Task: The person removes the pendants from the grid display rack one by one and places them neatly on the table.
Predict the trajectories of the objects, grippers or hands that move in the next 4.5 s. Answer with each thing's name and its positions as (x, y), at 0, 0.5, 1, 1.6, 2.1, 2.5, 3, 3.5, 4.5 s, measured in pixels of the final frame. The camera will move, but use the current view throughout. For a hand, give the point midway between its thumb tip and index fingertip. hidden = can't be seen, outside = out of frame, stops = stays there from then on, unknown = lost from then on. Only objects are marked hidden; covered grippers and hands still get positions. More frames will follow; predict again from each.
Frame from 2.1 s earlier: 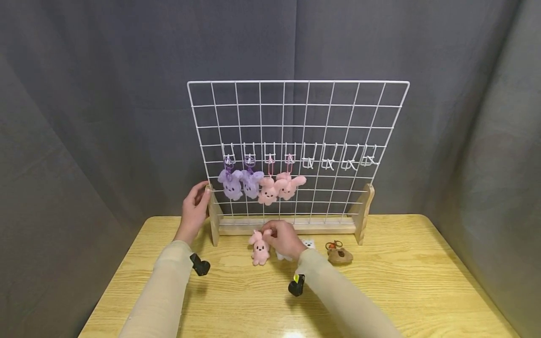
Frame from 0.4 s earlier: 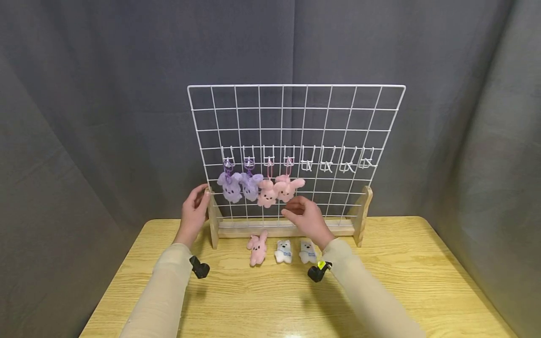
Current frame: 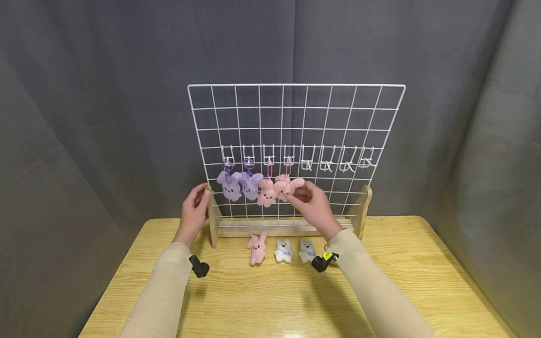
pink bunny plush pendant: (286, 190) (283, 190) (284, 194) (284, 195) (284, 200) (286, 204) (292, 220) (305, 235) (333, 271)
right hand: (289, 190) (287, 179) (284, 177) (290, 177) (290, 182) (292, 187) (297, 201) (309, 218) (331, 250)

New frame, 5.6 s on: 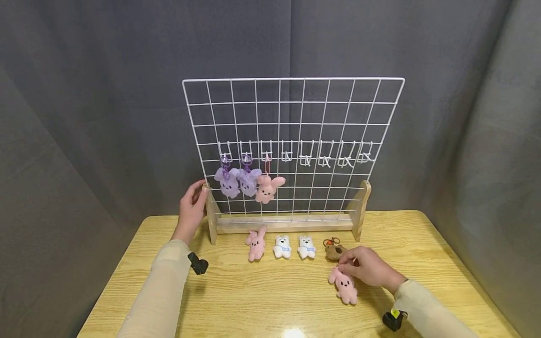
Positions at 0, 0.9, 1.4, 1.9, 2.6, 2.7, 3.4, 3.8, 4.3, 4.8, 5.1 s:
pink bunny plush pendant: (266, 190) (266, 190) (266, 190) (266, 190) (266, 190) (266, 190) (263, 193) (260, 195) (261, 197) (270, 215) (279, 225)
right hand: (337, 262) (335, 252) (318, 228) (298, 196) (272, 180) (269, 178) (263, 178) (268, 177) (271, 178) (278, 195) (285, 206)

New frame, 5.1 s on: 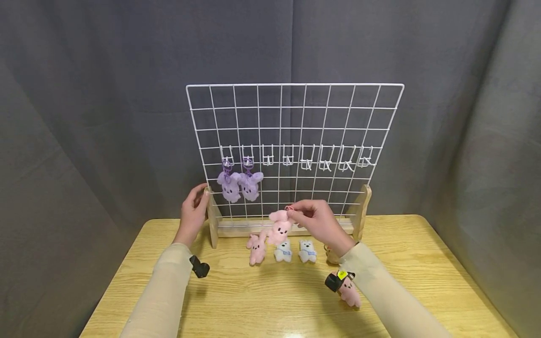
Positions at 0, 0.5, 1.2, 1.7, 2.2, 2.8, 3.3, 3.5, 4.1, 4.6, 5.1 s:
pink bunny plush pendant: (280, 228) (292, 250) (309, 279) (314, 286) stops
right hand: (286, 209) (296, 228) (307, 253) (310, 261) (308, 262) (312, 250) (307, 234) (302, 226) (280, 203) (263, 185) (251, 178)

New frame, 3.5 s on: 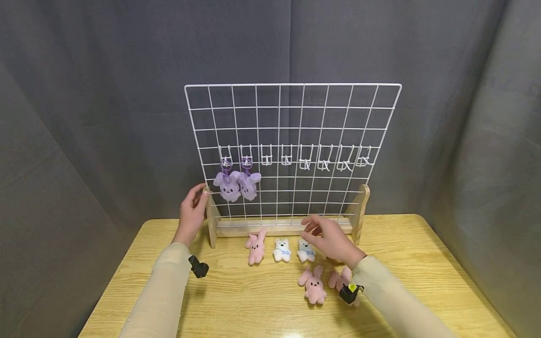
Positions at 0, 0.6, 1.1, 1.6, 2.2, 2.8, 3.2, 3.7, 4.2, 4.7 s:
purple bunny plush pendant: (249, 186) (249, 186) (249, 186) (249, 186) (243, 191) (244, 195) (244, 197) (240, 196) (242, 202) (251, 222)
right hand: (300, 226) (278, 202) (262, 185) (250, 178) (249, 176) (247, 176) (246, 177) (245, 178) (248, 185) (254, 204)

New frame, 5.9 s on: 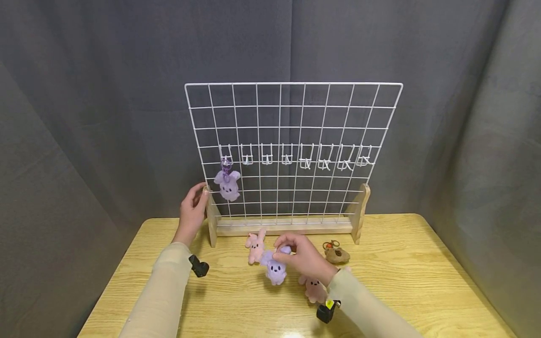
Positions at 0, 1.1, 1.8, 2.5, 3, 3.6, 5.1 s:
purple bunny plush pendant: (276, 268) (280, 284) stops
purple bunny plush pendant: (229, 186) (229, 186) (229, 186) (229, 186) (229, 186) (229, 186) (216, 194)
right hand: (274, 247) (281, 265) (282, 260) (281, 219) (261, 195) (245, 178) (225, 178)

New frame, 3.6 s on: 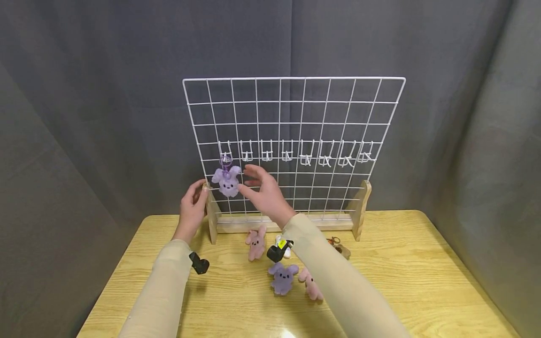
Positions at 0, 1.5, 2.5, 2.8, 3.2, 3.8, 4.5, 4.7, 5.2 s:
purple bunny plush pendant: (228, 182) (216, 191) (226, 212) (230, 225) (237, 239) (243, 261) (248, 278) (247, 280) (247, 283)
right hand: (244, 175) (224, 175) (235, 197) (237, 209) (241, 224) (248, 243) (251, 259) stops

